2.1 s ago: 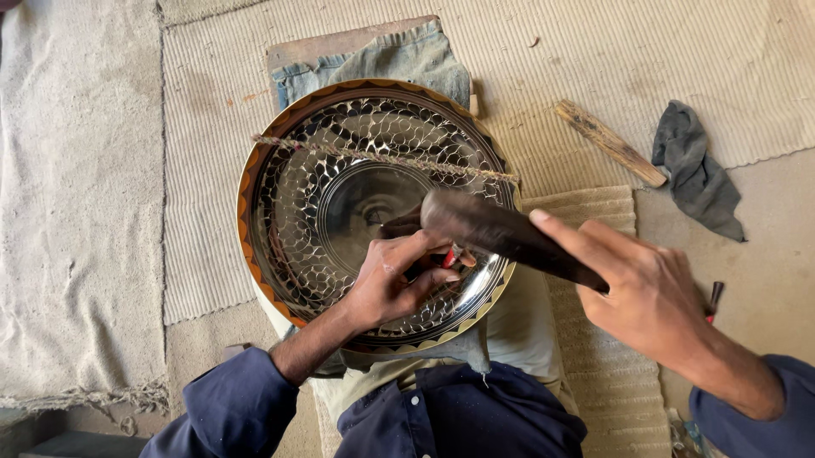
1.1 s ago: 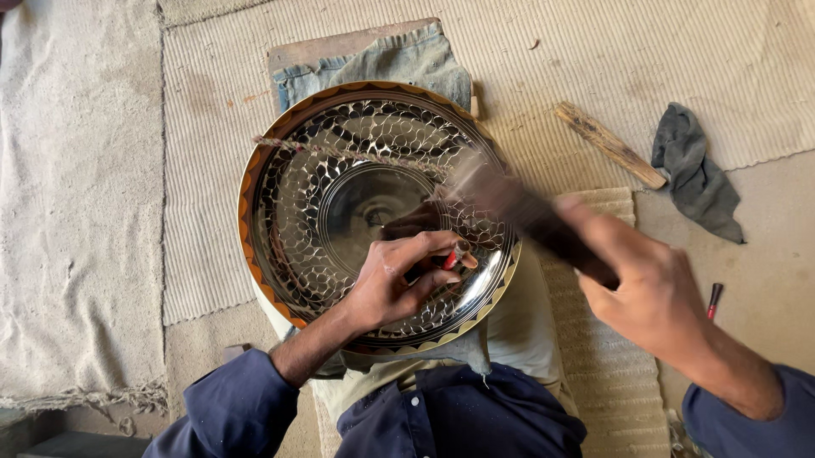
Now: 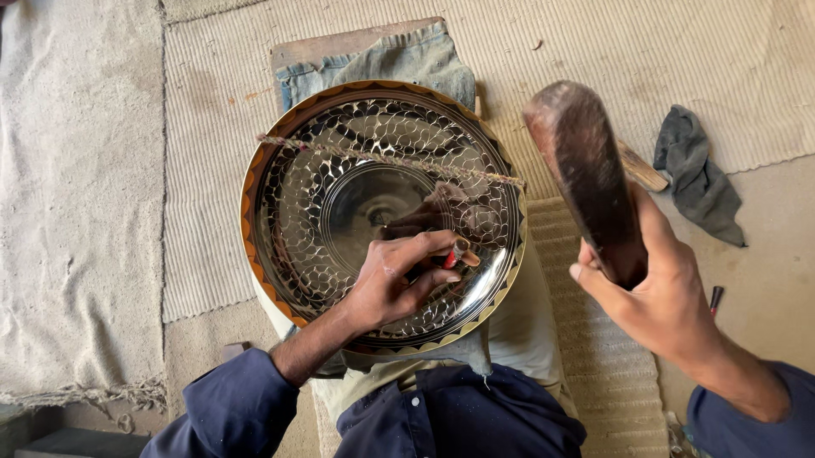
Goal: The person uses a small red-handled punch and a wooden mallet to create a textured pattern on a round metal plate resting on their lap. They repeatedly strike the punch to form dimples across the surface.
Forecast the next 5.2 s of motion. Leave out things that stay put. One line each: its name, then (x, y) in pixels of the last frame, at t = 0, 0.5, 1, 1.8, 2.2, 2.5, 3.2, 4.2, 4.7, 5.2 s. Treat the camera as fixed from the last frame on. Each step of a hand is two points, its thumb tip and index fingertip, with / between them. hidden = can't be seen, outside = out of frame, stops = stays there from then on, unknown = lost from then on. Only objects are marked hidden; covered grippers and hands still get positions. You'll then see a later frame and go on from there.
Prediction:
dark wooden mallet: (593, 191) (580, 204) (559, 250) (553, 260) (703, 221) (563, 235) (537, 234) (576, 241) (562, 269) (556, 284)
right hand: (578, 271)/(578, 200) (586, 265)/(568, 200) (588, 266)/(570, 205) (596, 285)/(576, 227) (592, 274)/(631, 236) (573, 278)/(570, 222) (575, 267)/(581, 204) (600, 276)/(575, 227) (612, 296)/(593, 235) (596, 302)/(583, 254)

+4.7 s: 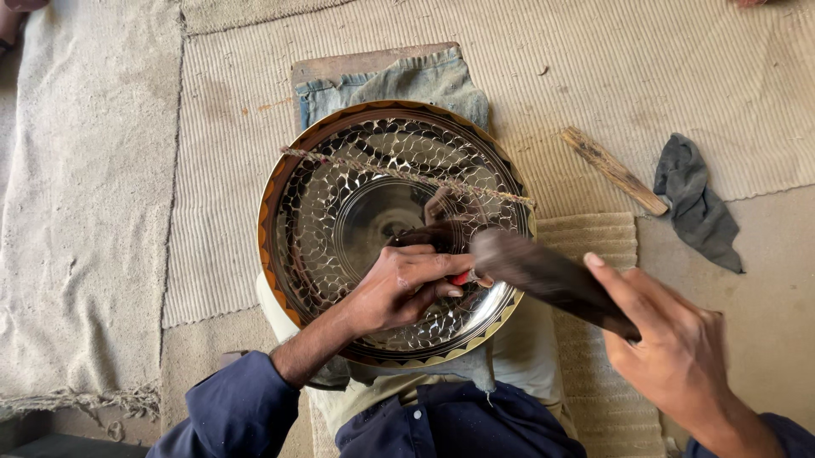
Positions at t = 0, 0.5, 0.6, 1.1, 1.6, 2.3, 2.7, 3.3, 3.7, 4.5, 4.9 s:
dark wooden mallet: (567, 285) (560, 300) (577, 303) (631, 279) (734, 302) (571, 236) (558, 254) (575, 261) (565, 280) (558, 234) (539, 226)
small red-handled punch: (460, 277) (454, 280) (450, 262) (460, 268) (461, 270) (462, 269) (463, 271) (465, 272) (457, 276) (429, 252) (432, 253)
left hand: (455, 294)/(473, 262) (454, 295)/(469, 262) (454, 287)/(466, 252) (461, 288)/(473, 241) (463, 290)/(476, 250) (460, 291)/(471, 251) (461, 290)/(471, 255) (458, 290)/(473, 256) (454, 284)/(469, 253) (438, 262)/(425, 228) (441, 264)/(432, 236)
right hand: (615, 313)/(598, 252) (599, 319)/(589, 270) (572, 325)/(593, 289) (561, 323)/(594, 306) (615, 305)/(655, 266) (583, 289)/(599, 222) (598, 293)/(591, 228) (611, 304)/(594, 241) (612, 298)/(578, 250) (609, 230)/(543, 202) (573, 230)/(526, 191)

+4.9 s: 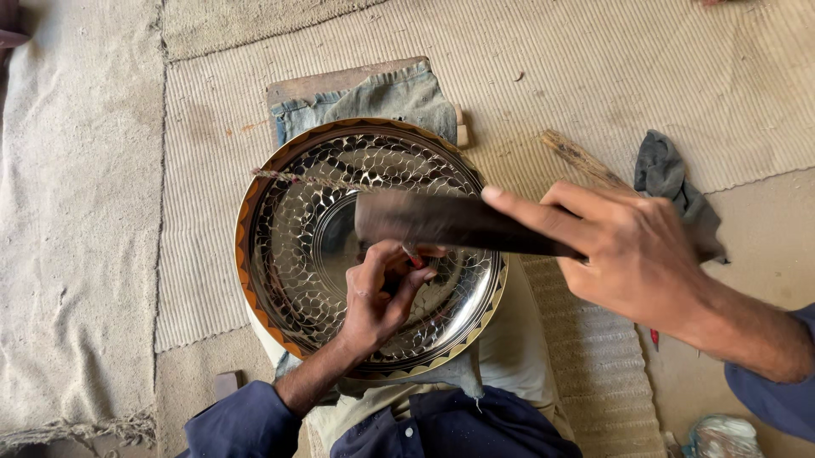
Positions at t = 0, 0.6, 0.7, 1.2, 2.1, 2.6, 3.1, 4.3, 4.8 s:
dark wooden mallet: (516, 226) (525, 233) (506, 203) (510, 233) (510, 223) (531, 227) (505, 231) (506, 228) (587, 305)
small red-handled punch: (416, 260) (422, 260) (421, 258) (423, 259) (427, 261) (424, 265) (424, 264) (424, 263) (394, 254)
left hand: (426, 269)/(415, 242) (431, 268)/(423, 239) (432, 269)/(423, 239) (435, 271)/(425, 244) (435, 274)/(430, 242) (431, 278)/(426, 242) (433, 279)/(426, 247) (430, 278)/(427, 253) (407, 271)/(401, 232)
right hand: (550, 229)/(499, 193) (555, 235)/(507, 195) (550, 237)/(514, 186) (562, 241)/(510, 200) (566, 251)/(518, 191) (568, 242)/(531, 186) (556, 239)/(503, 206) (553, 248)/(510, 204) (520, 317)/(552, 288)

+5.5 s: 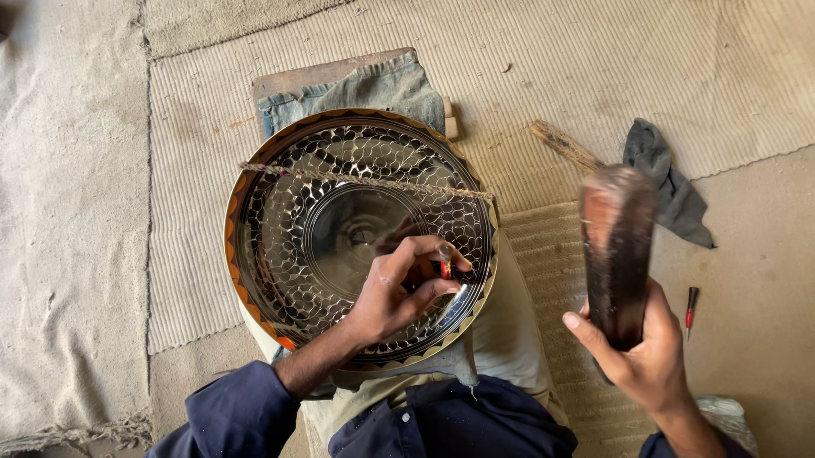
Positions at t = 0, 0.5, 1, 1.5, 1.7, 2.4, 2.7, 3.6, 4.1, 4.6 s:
dark wooden mallet: (618, 265) (590, 213) (556, 221) (555, 244) (551, 219) (568, 196) (547, 220) (572, 256) (564, 237) (608, 199)
right hand: (573, 319)/(600, 283) (586, 285)/(591, 211) (592, 266)/(563, 194) (590, 264)/(545, 207) (590, 253)/(574, 187) (584, 261)/(559, 191) (587, 258)/(562, 192) (597, 269)/(554, 200) (597, 277)/(560, 207) (582, 263)/(591, 223)

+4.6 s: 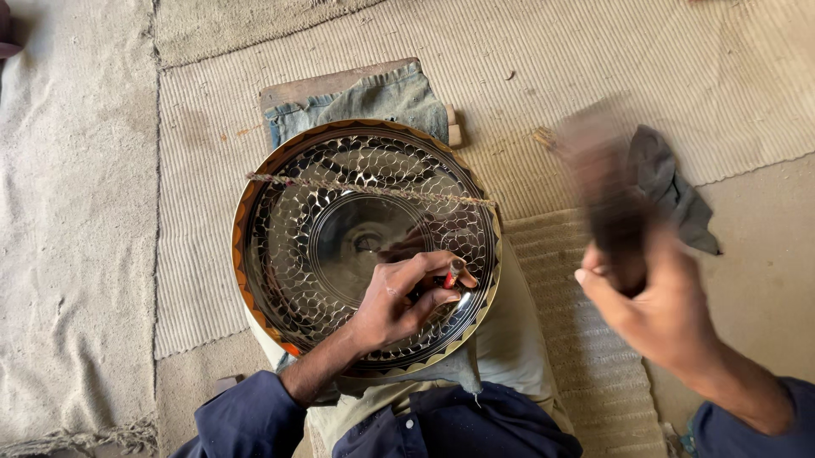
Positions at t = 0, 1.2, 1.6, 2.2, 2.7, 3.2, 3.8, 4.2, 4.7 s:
dark wooden mallet: (609, 210) (549, 232) (523, 219) (519, 221) (525, 224) (528, 219) (560, 244) (575, 248) (553, 255)
small red-handled punch: (451, 277) (436, 266) (440, 265) (440, 265) (438, 267) (442, 268) (430, 252) (442, 261) (441, 264)
left hand: (453, 296)/(455, 264) (443, 283)/(441, 247) (445, 282)/(445, 250) (447, 282)/(444, 247) (446, 283)/(445, 249) (447, 287)/(444, 259) (439, 273)/(432, 235) (448, 278)/(447, 244) (447, 279)/(445, 243)
right hand: (583, 273)/(592, 233) (580, 255)/(570, 190) (564, 248)/(531, 199) (566, 241)/(526, 194) (566, 259)/(531, 195) (571, 263)/(529, 197) (565, 285)/(581, 217) (581, 285)/(608, 230) (582, 263)/(549, 206)

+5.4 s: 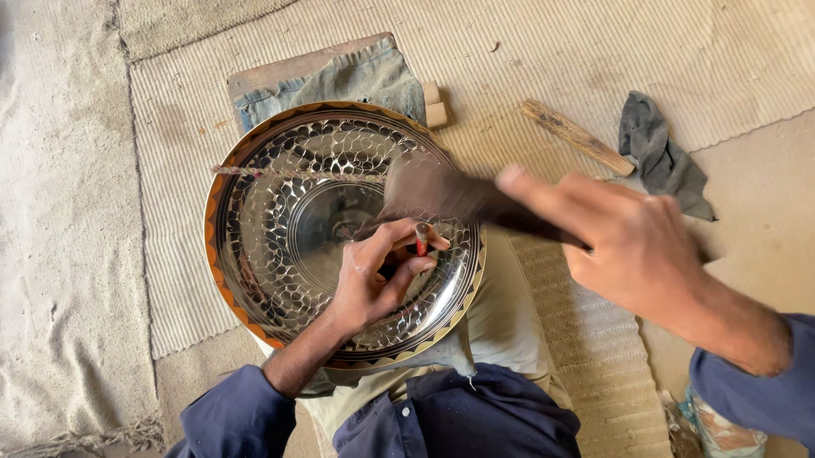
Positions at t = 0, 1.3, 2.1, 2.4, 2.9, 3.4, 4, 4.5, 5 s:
dark wooden mallet: (522, 212) (510, 208) (525, 221) (550, 262) (585, 190) (517, 187) (534, 205) (518, 165) (530, 216)
small red-handled punch: (422, 244) (420, 244) (392, 229) (430, 233) (430, 240) stops
left hand: (430, 260)/(424, 224) (429, 262)/(426, 226) (409, 248)/(405, 219) (438, 253)/(430, 215) (441, 256)/(429, 222) (442, 256)/(431, 223) stops
right hand: (560, 222)/(520, 174) (556, 230)/(521, 178) (537, 264)/(544, 206) (503, 301)/(520, 287) (564, 262)/(617, 182) (575, 234)/(518, 170) (569, 218)/(524, 165) (563, 214)/(539, 144) (569, 230)/(520, 175)

